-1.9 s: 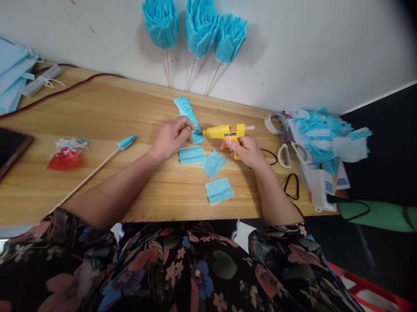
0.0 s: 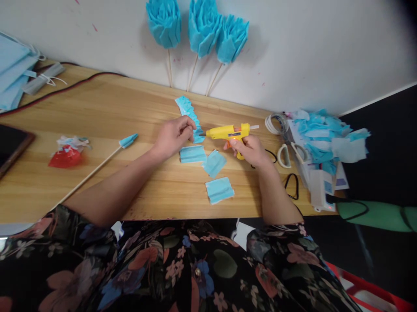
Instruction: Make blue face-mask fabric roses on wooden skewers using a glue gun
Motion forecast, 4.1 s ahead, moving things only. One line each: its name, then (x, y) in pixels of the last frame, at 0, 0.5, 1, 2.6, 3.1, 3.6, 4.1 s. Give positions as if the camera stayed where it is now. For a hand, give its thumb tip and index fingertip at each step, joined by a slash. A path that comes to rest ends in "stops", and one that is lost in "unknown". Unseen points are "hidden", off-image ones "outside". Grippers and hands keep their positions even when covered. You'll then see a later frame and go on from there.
yellow hot glue gun: (233, 133) (226, 136) (238, 132) (230, 138) stops
wooden skewer with blue fabric bud: (98, 168) (98, 168) (98, 168) (98, 168) (98, 168) (104, 164) (239, 111)
left hand: (188, 129)/(194, 132) (187, 125)/(192, 126) (187, 126)/(192, 128) (179, 118)/(185, 117) (172, 111)/(180, 105) (101, 167)/(96, 173) (185, 125)/(185, 135)
right hand: (228, 140)/(224, 149) (221, 143)/(220, 151) (231, 135)/(228, 141) unknown

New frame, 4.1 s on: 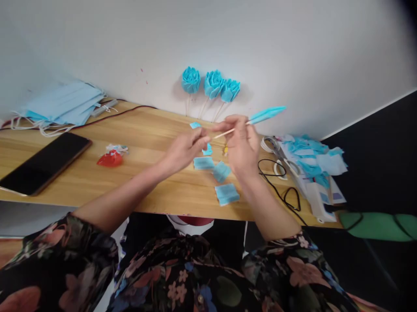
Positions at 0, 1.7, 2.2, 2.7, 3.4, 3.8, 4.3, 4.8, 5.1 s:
wooden skewer with blue fabric bud: (240, 127) (240, 114) (235, 112) (234, 113) (228, 115) (233, 112) (227, 110) (223, 111) (227, 107)
left hand: (204, 136)/(203, 143) (199, 150)/(201, 154) (198, 149)/(201, 155) (196, 146)/(200, 153) (195, 147)/(200, 153) (192, 143)/(200, 144) (193, 145)/(198, 149) (192, 143)/(198, 142) (192, 143)/(196, 145)
right hand: (244, 118)/(221, 115) (237, 112)/(223, 132) (236, 111)/(223, 127) (228, 111)/(222, 128) (223, 114)/(217, 129) (230, 108)/(221, 123) (227, 108)/(214, 121) (222, 110)/(210, 123) (226, 107)/(215, 120)

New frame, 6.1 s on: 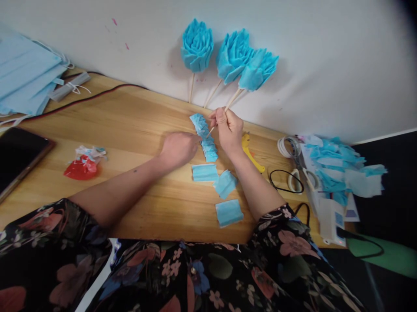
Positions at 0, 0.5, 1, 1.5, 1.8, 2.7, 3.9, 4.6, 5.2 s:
wooden skewer with blue fabric bud: (230, 105) (249, 101) (250, 103) (243, 104) (233, 102) (254, 100) (219, 107) (227, 95) (225, 98)
left hand: (191, 142)/(197, 144) (187, 137)/(195, 135) (188, 137)/(195, 135) (187, 136)/(195, 136) (187, 134)/(195, 126) (188, 134)/(195, 133) (187, 130)/(191, 131) (188, 128)/(192, 127) (187, 122)/(191, 124)
right hand: (220, 109)/(209, 119) (232, 106)/(216, 116) (231, 107)/(217, 118) (227, 104)/(215, 116) (218, 105)/(209, 116) (233, 101)/(219, 114) (208, 108)/(202, 118) (217, 98)/(208, 111) (212, 100)/(204, 111)

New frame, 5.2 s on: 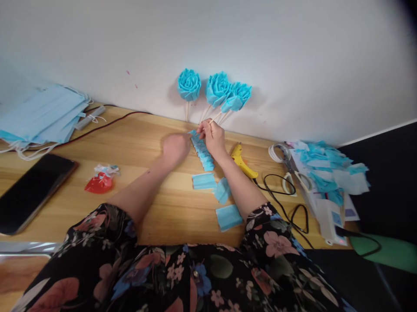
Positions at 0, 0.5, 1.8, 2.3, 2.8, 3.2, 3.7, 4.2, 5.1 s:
wooden skewer with blue fabric bud: (215, 118) (215, 118) (219, 117) (218, 116) (219, 120) (218, 120) (221, 117) (216, 118) (236, 134)
right hand: (205, 121)/(200, 129) (202, 119)/(196, 128) (207, 120)/(202, 129) (208, 119)/(202, 128) (209, 119)/(203, 128) (206, 121)/(201, 130) (211, 118)/(204, 127) (204, 123)/(201, 132) (218, 132)/(207, 135)

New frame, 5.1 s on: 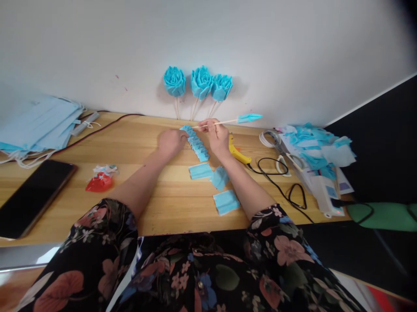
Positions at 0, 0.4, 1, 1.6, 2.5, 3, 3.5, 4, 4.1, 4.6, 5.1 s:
wooden skewer with blue fabric bud: (225, 122) (213, 128) (223, 121) (215, 137) (219, 132) (231, 130) (221, 130) (221, 131) (230, 131) (223, 129) (221, 127)
left hand: (183, 136)/(188, 137) (182, 135)/(189, 135) (183, 137)/(189, 138) (184, 140)/(191, 140) (182, 139)/(190, 140) (184, 142)/(190, 144) (186, 143)/(192, 145) stops
right hand: (208, 122)/(199, 128) (200, 127)/(194, 133) (206, 122)/(198, 128) (202, 136)/(194, 138) (206, 133)/(198, 141) (215, 132)/(204, 138) (208, 134)/(201, 143) (210, 134)/(203, 142) (214, 133)/(204, 140) (209, 136)/(202, 144) (208, 135)/(203, 145)

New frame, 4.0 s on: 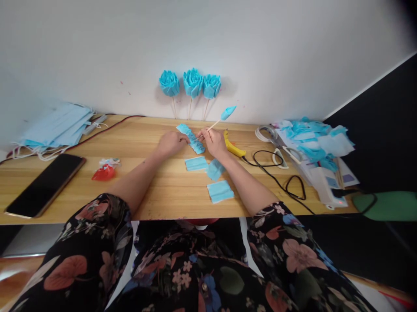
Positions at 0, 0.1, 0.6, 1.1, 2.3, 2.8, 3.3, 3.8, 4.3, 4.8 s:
wooden skewer with blue fabric bud: (214, 125) (221, 123) (214, 123) (213, 120) (217, 131) (220, 131) (227, 129) (220, 128) (226, 128) (216, 128)
left hand: (183, 140)/(189, 142) (183, 140)/(189, 142) (183, 140)/(190, 142) (184, 138)/(191, 141) (185, 139)/(194, 140) (187, 148)/(194, 148) (188, 148)/(196, 148) (185, 147)/(194, 147) (188, 148)/(196, 149) (187, 149)/(196, 149)
right hand: (203, 127)/(198, 136) (206, 125)/(199, 134) (201, 128)/(197, 138) (201, 128)/(198, 139) (203, 134)/(199, 141) (206, 133)/(200, 140) (211, 132)/(204, 142) (206, 133)/(202, 144) (210, 132)/(203, 142) (203, 135)/(200, 146)

